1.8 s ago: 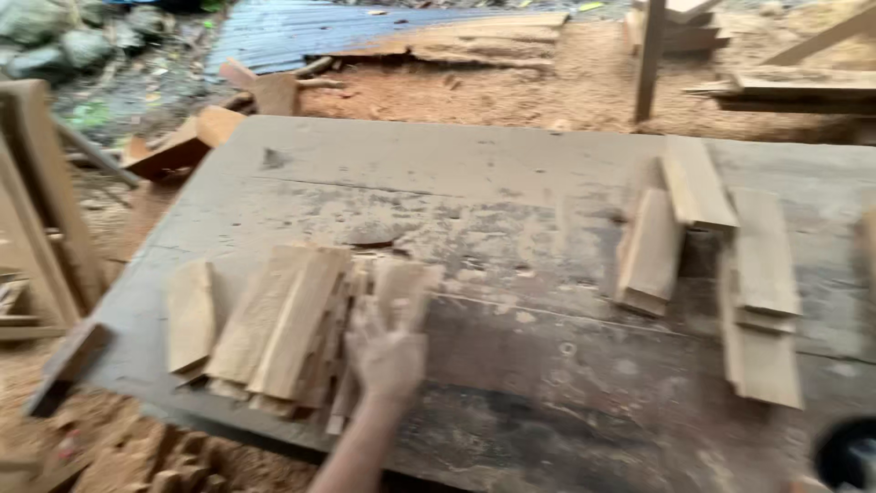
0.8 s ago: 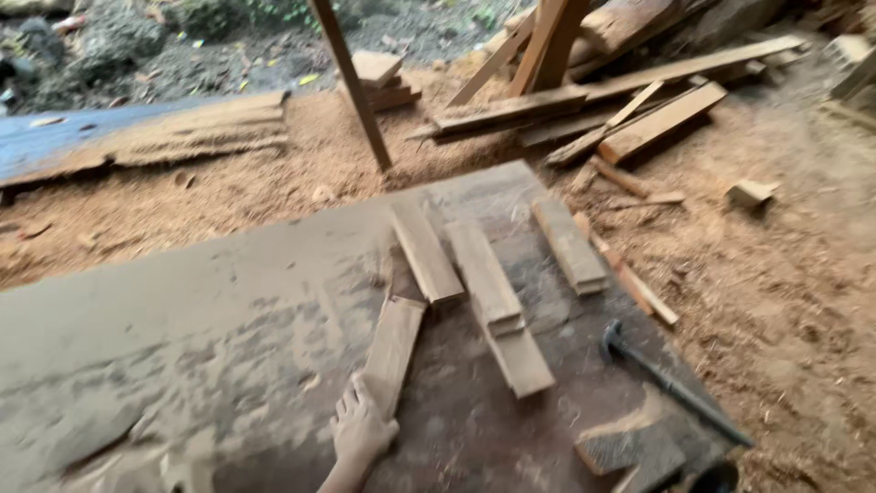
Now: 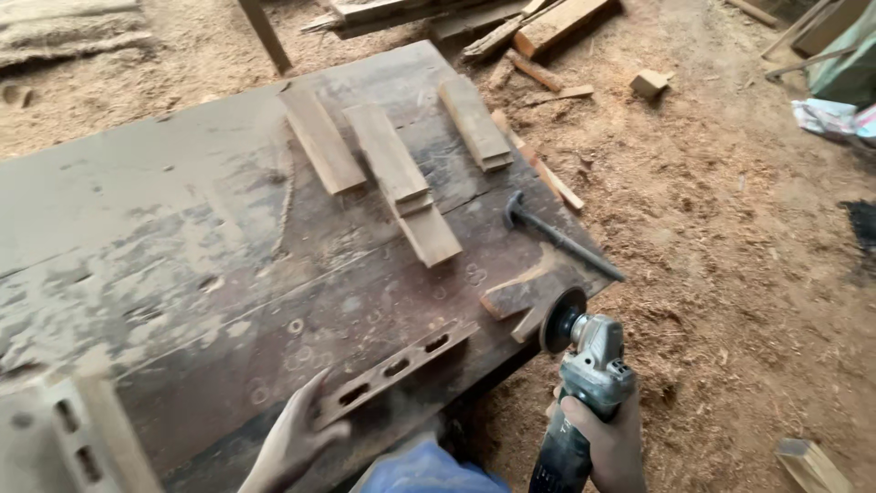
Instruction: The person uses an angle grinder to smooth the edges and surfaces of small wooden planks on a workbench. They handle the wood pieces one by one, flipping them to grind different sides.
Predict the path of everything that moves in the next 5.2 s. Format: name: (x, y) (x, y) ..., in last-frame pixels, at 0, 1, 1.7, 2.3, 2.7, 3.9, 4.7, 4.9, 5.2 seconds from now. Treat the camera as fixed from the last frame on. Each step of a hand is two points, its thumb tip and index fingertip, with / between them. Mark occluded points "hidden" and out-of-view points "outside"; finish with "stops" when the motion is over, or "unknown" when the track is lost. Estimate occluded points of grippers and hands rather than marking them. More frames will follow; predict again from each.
angle grinder: (586, 390) (515, 339) (387, 377) (420, 368) (469, 351) (450, 354) (407, 370) (431, 360) (486, 339)
slotted wooden plank with reddish grain: (397, 370) (413, 355) (395, 345) (393, 347) (401, 353) (406, 345) (410, 336) (409, 342) (417, 343)
left hand: (340, 422)/(322, 373) (363, 409)/(344, 364) (353, 402)/(344, 366) (352, 400)/(342, 369) (351, 406)/(347, 372) (363, 400)/(350, 370) (355, 401)/(349, 368) (357, 403)/(350, 368) (364, 401)/(351, 368)
right hand: (564, 400)/(585, 362) (502, 359)/(516, 292) (379, 411)/(398, 339) (406, 403)/(430, 333) (451, 374)/(483, 319) (435, 380)/(467, 326) (399, 402)/(421, 336) (420, 392)/(445, 329) (468, 362)/(503, 311)

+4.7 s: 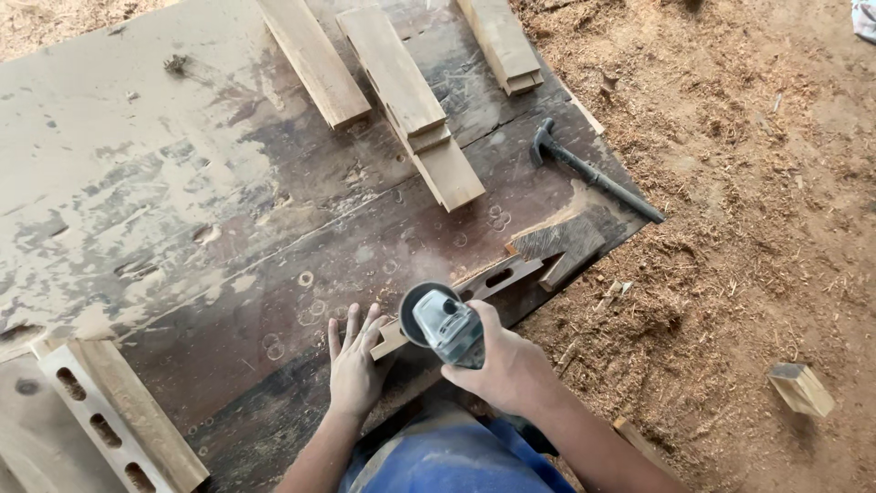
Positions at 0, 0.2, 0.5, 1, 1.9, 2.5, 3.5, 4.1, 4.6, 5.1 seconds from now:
angle grinder: (457, 336) (483, 327) (543, 309) (551, 315) (417, 357) (591, 296) (454, 359) (660, 269) (601, 309) (534, 298)
slotted wooden plank with reddish grain: (458, 296) (456, 303) (459, 305) (459, 302) (453, 298) (461, 301) (467, 291) (453, 311) (449, 315) (446, 313)
left hand: (388, 350)/(383, 316) (390, 353)/(384, 316) (396, 351)/(385, 317) (399, 346)/(385, 313) (391, 350)/(379, 311) (396, 349)/(388, 312) (410, 358)/(396, 326) (398, 356)/(390, 337) (399, 354)/(372, 347) (313, 356)/(370, 342)
right hand: (447, 371)/(474, 300) (470, 361)/(500, 293) (522, 333)/(564, 279) (530, 340)/(573, 290) (413, 394)/(439, 313) (569, 317)/(612, 275) (453, 403)/(458, 311) (634, 279)/(665, 241) (585, 328)/(603, 274) (519, 323)/(544, 264)

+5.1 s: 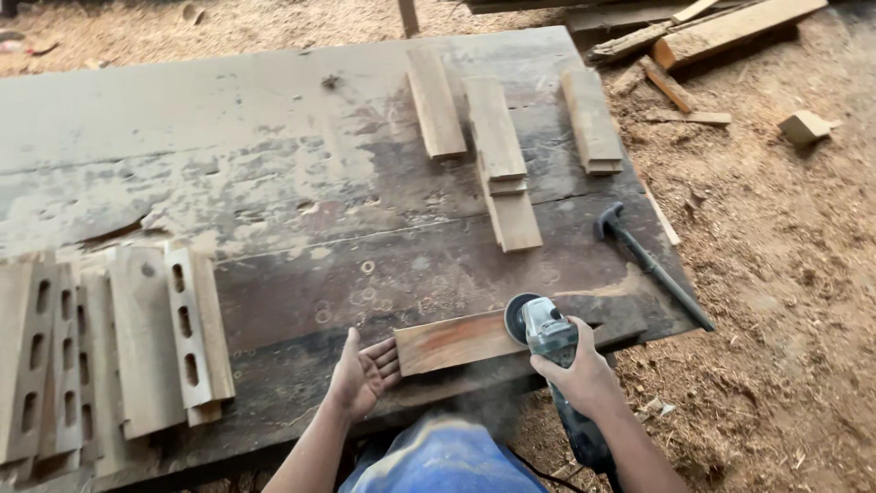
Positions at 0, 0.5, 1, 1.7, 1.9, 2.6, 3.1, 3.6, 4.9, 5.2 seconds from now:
angle grinder: (554, 345) (441, 336) (444, 335) (560, 351) (522, 343) (486, 351) (514, 351) (575, 353) (591, 358) (556, 357)
slotted wooden plank with reddish grain: (472, 338) (489, 325) (484, 329) (480, 336) (480, 335) (485, 332) (480, 335) (479, 336) stops
left hand: (352, 330)/(400, 340) (359, 320)/(411, 331) (362, 321)/(410, 331) (370, 323)/(410, 335) (369, 324)/(413, 335) (370, 324)/(411, 336) (371, 326)/(412, 337) (370, 324)/(409, 338) (405, 349)/(409, 344) (405, 350)/(408, 344)
right hand: (533, 362)/(572, 319) (425, 363)/(460, 310) (429, 361)/(467, 315) (529, 365)/(579, 338) (495, 360)/(546, 333) (470, 379)/(508, 331) (498, 379)/(536, 331) (546, 366)/(597, 342) (563, 373)/(616, 345) (539, 378)/(586, 353)

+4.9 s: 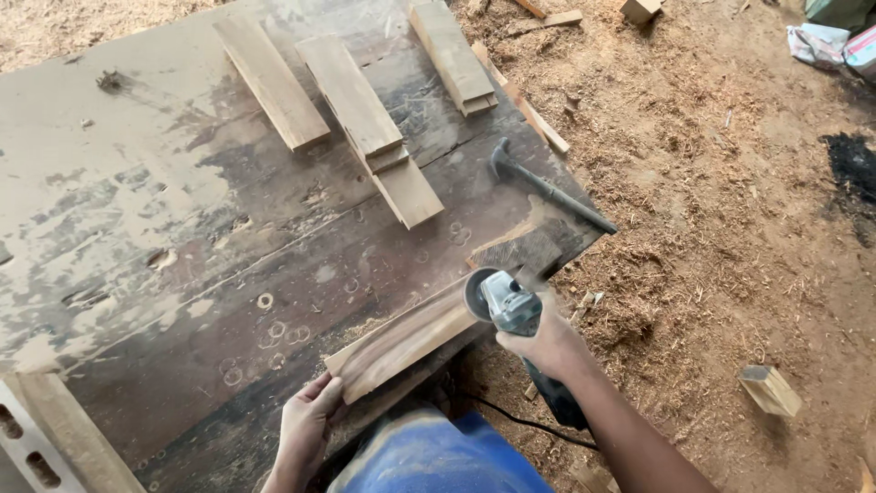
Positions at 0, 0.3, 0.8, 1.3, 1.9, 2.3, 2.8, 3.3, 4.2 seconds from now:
angle grinder: (517, 315) (486, 327) (510, 311) (460, 349) (383, 384) (399, 380) (423, 377) (509, 324) (495, 322)
left hand: (333, 379)/(337, 368) (335, 379)/(337, 369) (332, 378)/(331, 366) (297, 354)/(328, 346) (269, 350)/(333, 341) (271, 352)/(334, 344) (270, 358)/(330, 350) stops
right hand: (497, 341)/(535, 291) (477, 358)/(511, 311) (494, 345)/(534, 304) (450, 379)/(483, 327) (376, 424)/(405, 355) (388, 421)/(418, 353) (415, 417)/(444, 355) (480, 349)/(522, 312) (478, 354)/(512, 314)

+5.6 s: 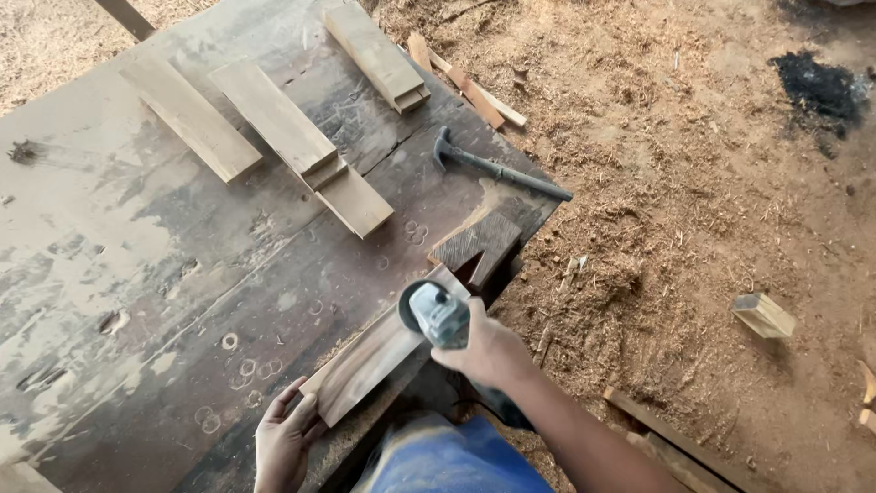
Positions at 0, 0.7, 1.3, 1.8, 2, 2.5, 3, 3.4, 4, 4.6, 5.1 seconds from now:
angle grinder: (446, 323) (404, 357) (451, 322) (359, 394) (412, 351) (566, 300) (575, 329) (515, 306) (424, 316) (310, 399) (395, 337)
slotted wooden plank with reddish grain: (383, 348) (382, 341) (369, 356) (386, 338) (382, 349) (397, 340) (378, 343) (378, 326) (366, 349) (361, 332) (364, 340)
left hand: (308, 396)/(304, 379) (302, 396)/(300, 379) (251, 404)/(296, 385) (238, 405)/(300, 379) (245, 404)/(303, 382) (354, 412)/(316, 367) (321, 403)/(320, 383) (319, 374)/(314, 358) (333, 406)/(288, 385) (326, 398)/(279, 371) (329, 395)/(283, 371)
right hand: (437, 355)/(469, 306) (404, 394)/(429, 338) (427, 358)/(462, 308) (365, 428)/(384, 365) (410, 390)/(434, 335) (537, 314)/(573, 277) (558, 346)/(574, 320) (503, 337)/(519, 276) (416, 350)/(426, 276) (312, 447)/(309, 359) (392, 376)/(403, 301)

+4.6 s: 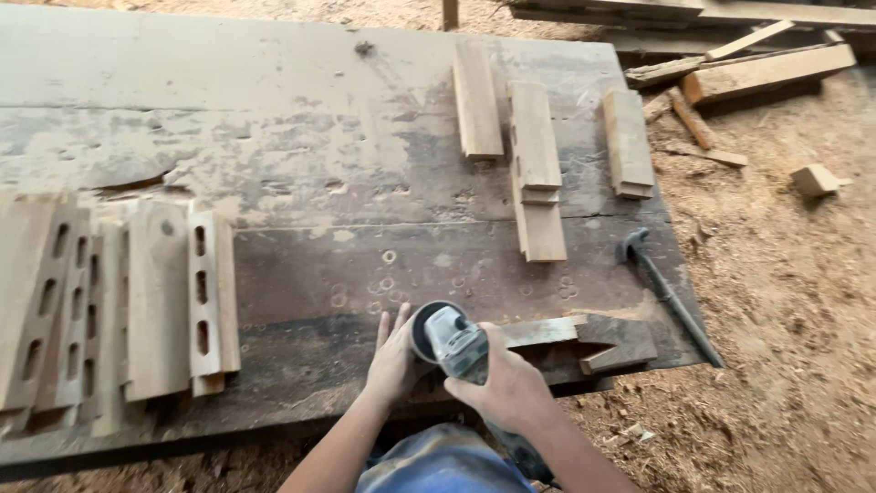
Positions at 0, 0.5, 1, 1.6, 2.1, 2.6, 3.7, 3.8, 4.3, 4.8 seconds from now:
angle grinder: (465, 352) (547, 363) (624, 373) (598, 365) (473, 351) (572, 365) (538, 365) (510, 364) (524, 371) (732, 370)
left hand: (440, 360)/(426, 313) (437, 359)/(424, 315) (444, 364)/(435, 338) (448, 361)/(437, 317) (439, 361)/(431, 317) (440, 361)/(428, 337) (434, 363)/(430, 337) (432, 362)/(426, 338) (432, 363)/(431, 340) (445, 362)/(445, 335)
right hand: (447, 386)/(481, 325) (529, 389)/(568, 343) (598, 389)/(640, 360) (574, 382)/(616, 357) (459, 382)/(495, 336) (553, 394)/(589, 358) (525, 397)/(543, 326) (500, 403)/(519, 330) (518, 409)/(534, 340) (699, 377)/(725, 355)

